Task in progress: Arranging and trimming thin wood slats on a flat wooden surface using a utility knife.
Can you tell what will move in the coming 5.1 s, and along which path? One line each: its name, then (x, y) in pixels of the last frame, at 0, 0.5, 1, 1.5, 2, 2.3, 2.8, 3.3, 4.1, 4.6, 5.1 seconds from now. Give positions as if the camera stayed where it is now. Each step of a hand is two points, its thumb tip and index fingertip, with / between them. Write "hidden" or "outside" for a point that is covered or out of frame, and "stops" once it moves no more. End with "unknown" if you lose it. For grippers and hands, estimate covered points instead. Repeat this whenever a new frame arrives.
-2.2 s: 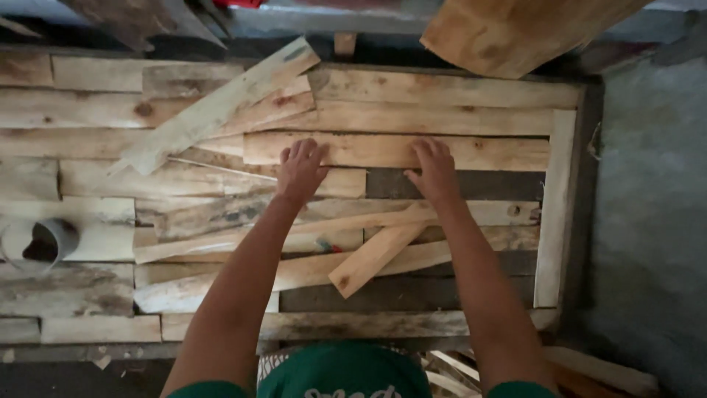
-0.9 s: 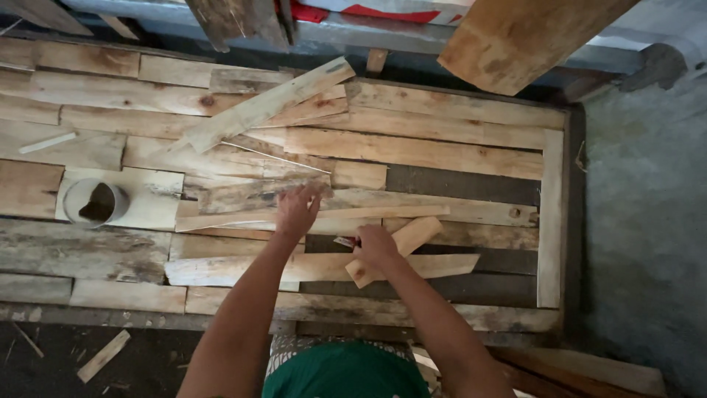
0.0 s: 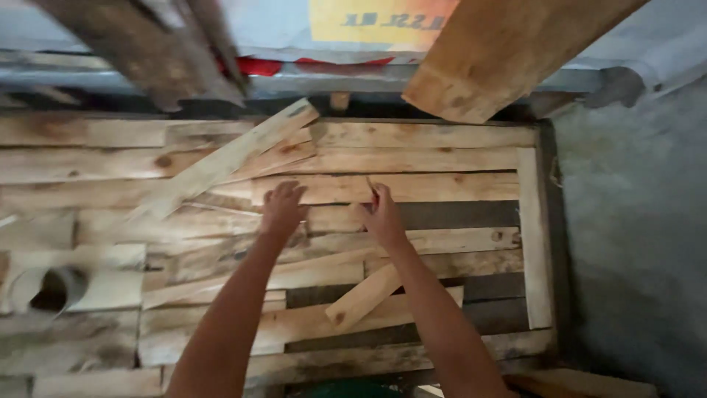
red utility knife: (373, 193) (364, 179) (365, 181) (365, 182) (365, 182) (363, 182) (371, 177) (354, 191) (331, 193) stops
right hand: (362, 199)/(374, 186) (367, 204)/(372, 181) (366, 205)/(370, 178) (366, 205)/(368, 177) (365, 205)/(368, 177) (364, 204)/(367, 176) (368, 187)/(371, 172) (350, 202)/(359, 182) (331, 210)/(339, 184) stops

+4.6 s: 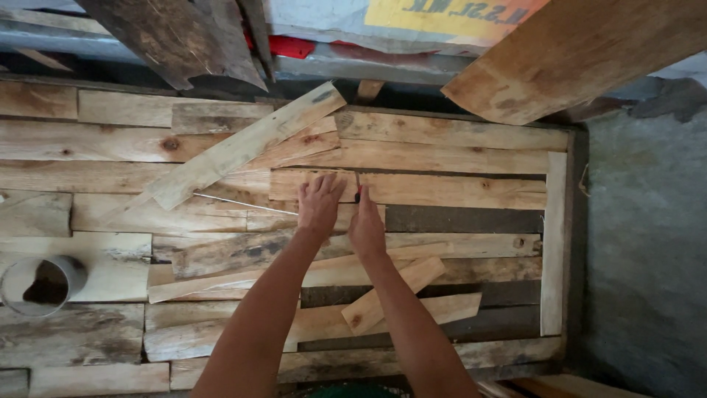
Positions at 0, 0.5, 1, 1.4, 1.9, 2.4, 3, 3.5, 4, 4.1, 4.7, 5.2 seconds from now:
red utility knife: (358, 192) (356, 193) (356, 192) (355, 194) (355, 206) (356, 215) (360, 200) (356, 192) (356, 192) (355, 198) (361, 207) (357, 189)
right hand: (357, 211)/(367, 183) (352, 212)/(366, 181) (351, 213)/(365, 180) (351, 216)/(363, 180) (352, 231)/(362, 196) (351, 238)/(362, 206) (357, 220)/(369, 192) (352, 206)/(365, 179) (353, 210)/(363, 177) (353, 220)/(362, 187) (358, 230)/(368, 199) (353, 205)/(366, 177)

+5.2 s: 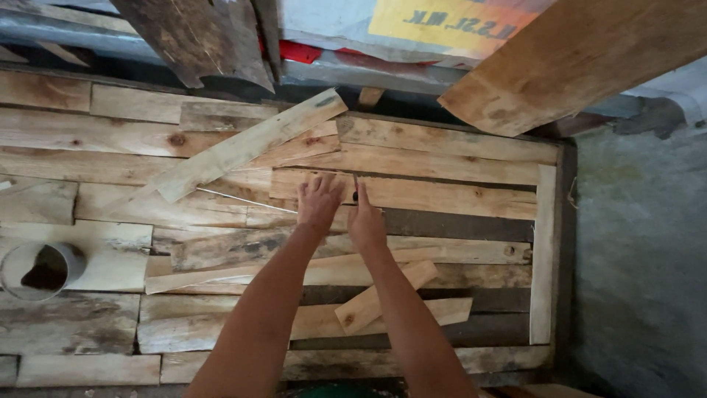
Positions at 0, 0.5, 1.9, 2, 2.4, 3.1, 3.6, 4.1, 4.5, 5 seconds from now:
red utility knife: (356, 192) (355, 193) (351, 220) (352, 221) (379, 179) (382, 178) (381, 178) (385, 181) (442, 197) (438, 199)
long pale wood slat with small knot: (407, 193) (406, 194) (405, 194) (405, 194) (408, 194) (447, 194) (445, 196) (443, 195) stops
short wood slat offcut: hidden hidden hidden hidden (312, 185) (309, 185) (299, 206) (293, 222) (282, 219) (282, 219)
left hand: (336, 201)/(340, 183) (339, 199)/(341, 182) (334, 202)/(338, 183) (334, 197)/(338, 182) (337, 196)/(337, 179) (289, 176)/(272, 157) (266, 189)/(261, 175) (340, 209)/(340, 194) (358, 216)/(363, 194) (355, 216)/(360, 192)
right hand: (352, 207)/(365, 181) (352, 210)/(365, 181) (347, 242)/(357, 209) (349, 241)/(358, 209) (373, 185)/(378, 184) (374, 183)/(375, 180) (373, 183)/(375, 181) (379, 189)/(379, 187) (435, 200)/(450, 195) (433, 203)/(448, 196)

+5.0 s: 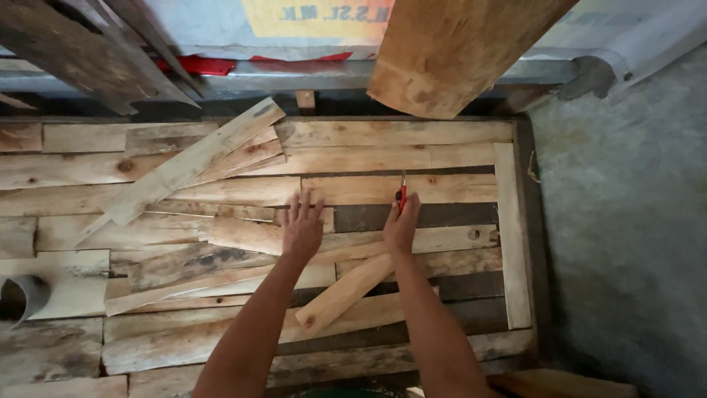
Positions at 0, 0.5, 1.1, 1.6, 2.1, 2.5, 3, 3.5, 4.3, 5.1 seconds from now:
red utility knife: (401, 196) (398, 197) (394, 197) (392, 197) (393, 196) (396, 193) (388, 184) (387, 186) (389, 187) (414, 158)
left hand: (320, 222)/(321, 198) (320, 219)/(320, 196) (319, 220)/(318, 195) (319, 221)/(315, 199) (315, 224)/(315, 202) (315, 225)/(314, 201) (320, 220)/(314, 193) (314, 206)/(313, 188) (321, 204)/(315, 171) (320, 204)/(316, 173)
right hand: (396, 200)/(411, 192) (394, 202)/(410, 189) (391, 202)/(404, 189) (390, 203)/(399, 194) (390, 203)/(394, 200) (392, 200)/(403, 187) (389, 192)/(395, 183) (390, 193)/(395, 180) (390, 195)/(398, 181) (415, 165)/(422, 152)

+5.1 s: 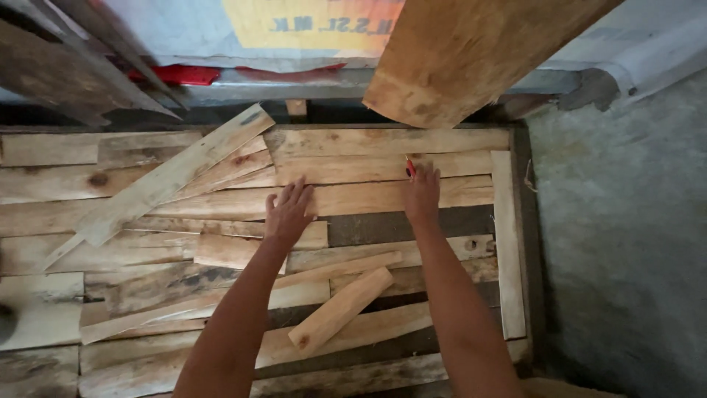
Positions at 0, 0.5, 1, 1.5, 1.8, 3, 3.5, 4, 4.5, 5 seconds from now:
red utility knife: (410, 169) (411, 169) (436, 156) (443, 153) (441, 153) (447, 177) (448, 181) (443, 183) (442, 184) (441, 190)
left hand: (313, 218)/(309, 186) (314, 218)/(309, 186) (313, 217)/(309, 186) (316, 214)/(309, 185) (315, 215)/(309, 185) (314, 214)/(308, 185) (313, 215)/(308, 185) (304, 216)/(306, 200) (301, 216)/(306, 199) (294, 219)/(307, 201)
right hand: (411, 176)/(418, 163) (412, 179)/(420, 165) (429, 170)/(441, 157) (423, 181)/(448, 154) (427, 169)/(450, 147) (446, 188)/(455, 177) (447, 191)/(455, 182) (443, 192)/(450, 178) (440, 194)/(450, 179) (441, 199)/(448, 184)

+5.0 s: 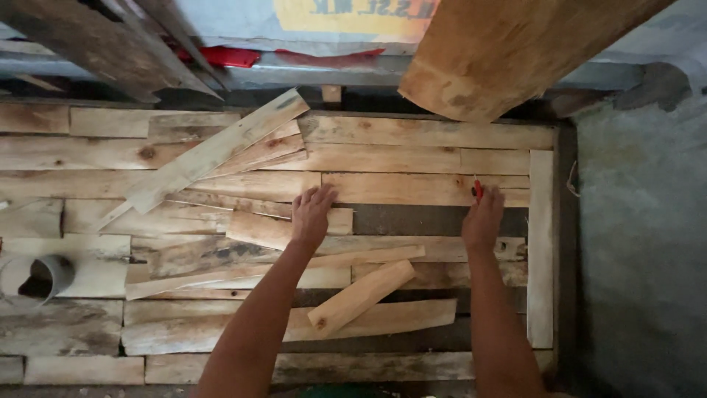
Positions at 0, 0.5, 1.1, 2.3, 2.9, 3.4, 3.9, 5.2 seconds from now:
red utility knife: (477, 191) (399, 220) (365, 208) (371, 232) (371, 237) (374, 244) (376, 211) (388, 198)
short wood slat offcut: (265, 231) (265, 231) (265, 231) (272, 234) (273, 239) (276, 243) (286, 290) (286, 290)
thin narrow speckled wood strip: (234, 203) (234, 203) (234, 203) (216, 205) (186, 243) (182, 256) (211, 277) (205, 278)
left hand: (321, 209)/(334, 192) (318, 205)/(334, 189) (328, 224)/(333, 195) (286, 215)/(290, 199) (281, 256)/(275, 236) (297, 255)/(290, 221) (248, 241)/(237, 228) (231, 237)/(219, 220)
right hand: (476, 201)/(485, 185) (393, 224)/(396, 215) (353, 226)/(365, 222) (365, 244)/(376, 240) (367, 251)/(379, 246) (368, 256)/(380, 251) (367, 220)/(377, 213) (378, 214)/(384, 205)

